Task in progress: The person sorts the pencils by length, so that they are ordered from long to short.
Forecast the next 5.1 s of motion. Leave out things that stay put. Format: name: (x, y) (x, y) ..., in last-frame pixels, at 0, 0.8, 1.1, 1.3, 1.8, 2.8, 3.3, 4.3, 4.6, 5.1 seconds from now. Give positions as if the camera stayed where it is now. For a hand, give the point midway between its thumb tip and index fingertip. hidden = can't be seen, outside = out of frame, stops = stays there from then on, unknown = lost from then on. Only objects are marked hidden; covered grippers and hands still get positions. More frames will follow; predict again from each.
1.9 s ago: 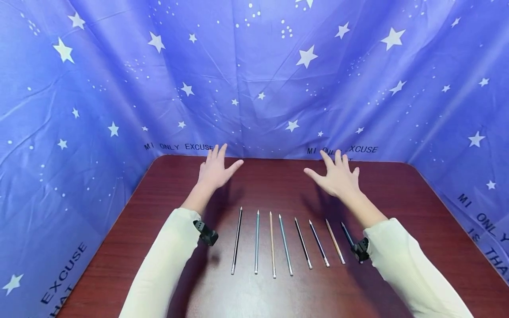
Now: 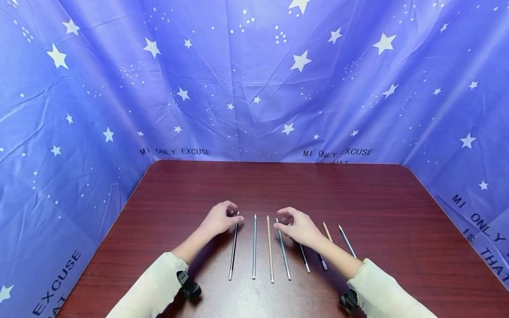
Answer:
long black pencil: (235, 246) (235, 246) (235, 245) (234, 245) (234, 245) (232, 244) (232, 243) (229, 238) (234, 234) (243, 229)
long tan pencil: (270, 249) (270, 249) (270, 249) (270, 249) (270, 249) (272, 249) (272, 247) (271, 237) (272, 233) (274, 229)
left hand: (243, 215) (243, 217) (243, 217) (242, 218) (243, 219) (242, 219) (239, 217) (237, 210) (239, 205) (245, 199)
right hand: (280, 220) (270, 225) (270, 225) (269, 226) (268, 227) (269, 227) (271, 224) (271, 220) (273, 217) (276, 209)

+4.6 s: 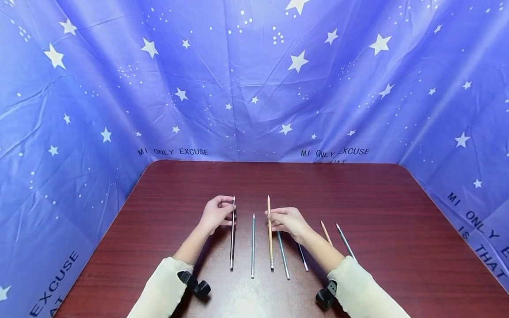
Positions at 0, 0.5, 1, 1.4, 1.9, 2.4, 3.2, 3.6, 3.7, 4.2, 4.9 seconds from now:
long black pencil: (233, 233) (241, 228) (246, 226) (246, 221) (243, 207) (237, 197) (232, 194) (231, 197) (231, 198) (232, 201) (233, 203)
long tan pencil: (270, 232) (272, 229) (274, 225) (272, 223) (274, 221) (274, 222) (276, 222) (277, 222) (277, 222) (278, 221) (278, 217)
left hand: (238, 204) (244, 199) (249, 197) (250, 192) (246, 180) (239, 171) (234, 171) (233, 176) (234, 177) (237, 182) (237, 183)
right hand: (271, 217) (274, 209) (275, 205) (274, 204) (276, 202) stops

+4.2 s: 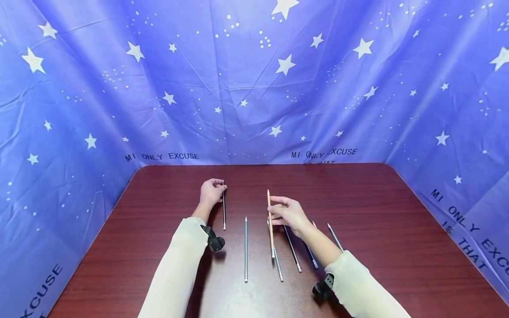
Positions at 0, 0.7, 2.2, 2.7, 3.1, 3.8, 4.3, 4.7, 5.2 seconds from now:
long tan pencil: (270, 223) (270, 219) (252, 200) (247, 200) (242, 200) (236, 202) stops
right hand: (272, 205) (271, 203) (254, 185) (249, 185) (245, 185) (238, 187) (236, 189) stops

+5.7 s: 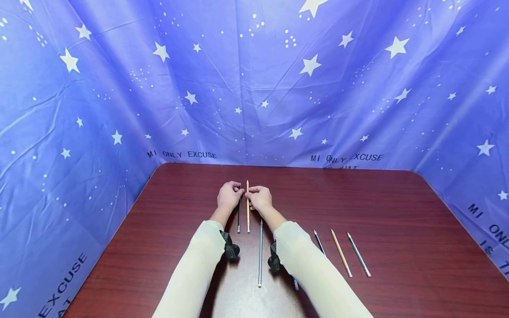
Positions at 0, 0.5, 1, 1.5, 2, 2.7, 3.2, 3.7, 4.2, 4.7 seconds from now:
left hand: (245, 188) (245, 188) (245, 188) (245, 188) (245, 188) (245, 187) (244, 186) (247, 188) (252, 194) (256, 206)
right hand: (249, 193) (249, 194) (249, 195) (249, 195) (249, 195) (258, 189) (262, 189) (270, 191) (277, 196) (284, 208)

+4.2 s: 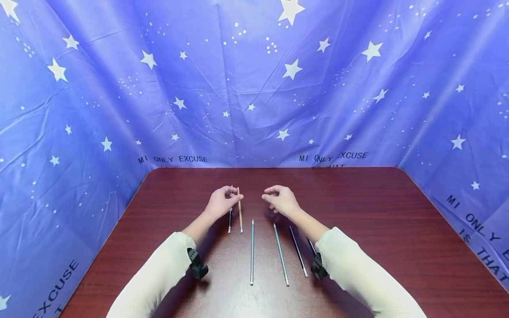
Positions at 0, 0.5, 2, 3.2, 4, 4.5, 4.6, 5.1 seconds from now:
left hand: (243, 195) (246, 206) (258, 232) (258, 232) (256, 232) (256, 233) (256, 232) (254, 226)
right hand: (267, 195) (273, 207) (278, 232) (277, 236) (279, 236) (277, 234) (277, 233) (280, 228)

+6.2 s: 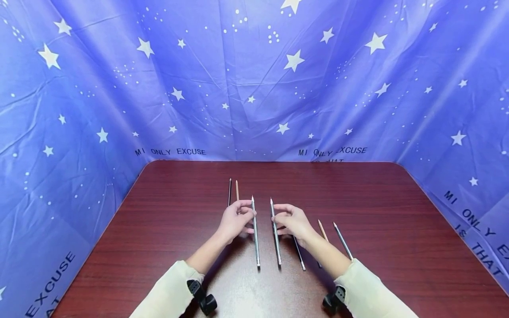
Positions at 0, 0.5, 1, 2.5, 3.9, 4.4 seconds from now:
teal pencil: (255, 231) (257, 232) (256, 228) (248, 204) stops
left hand: (258, 209) (258, 209) (259, 206) (250, 185) stops

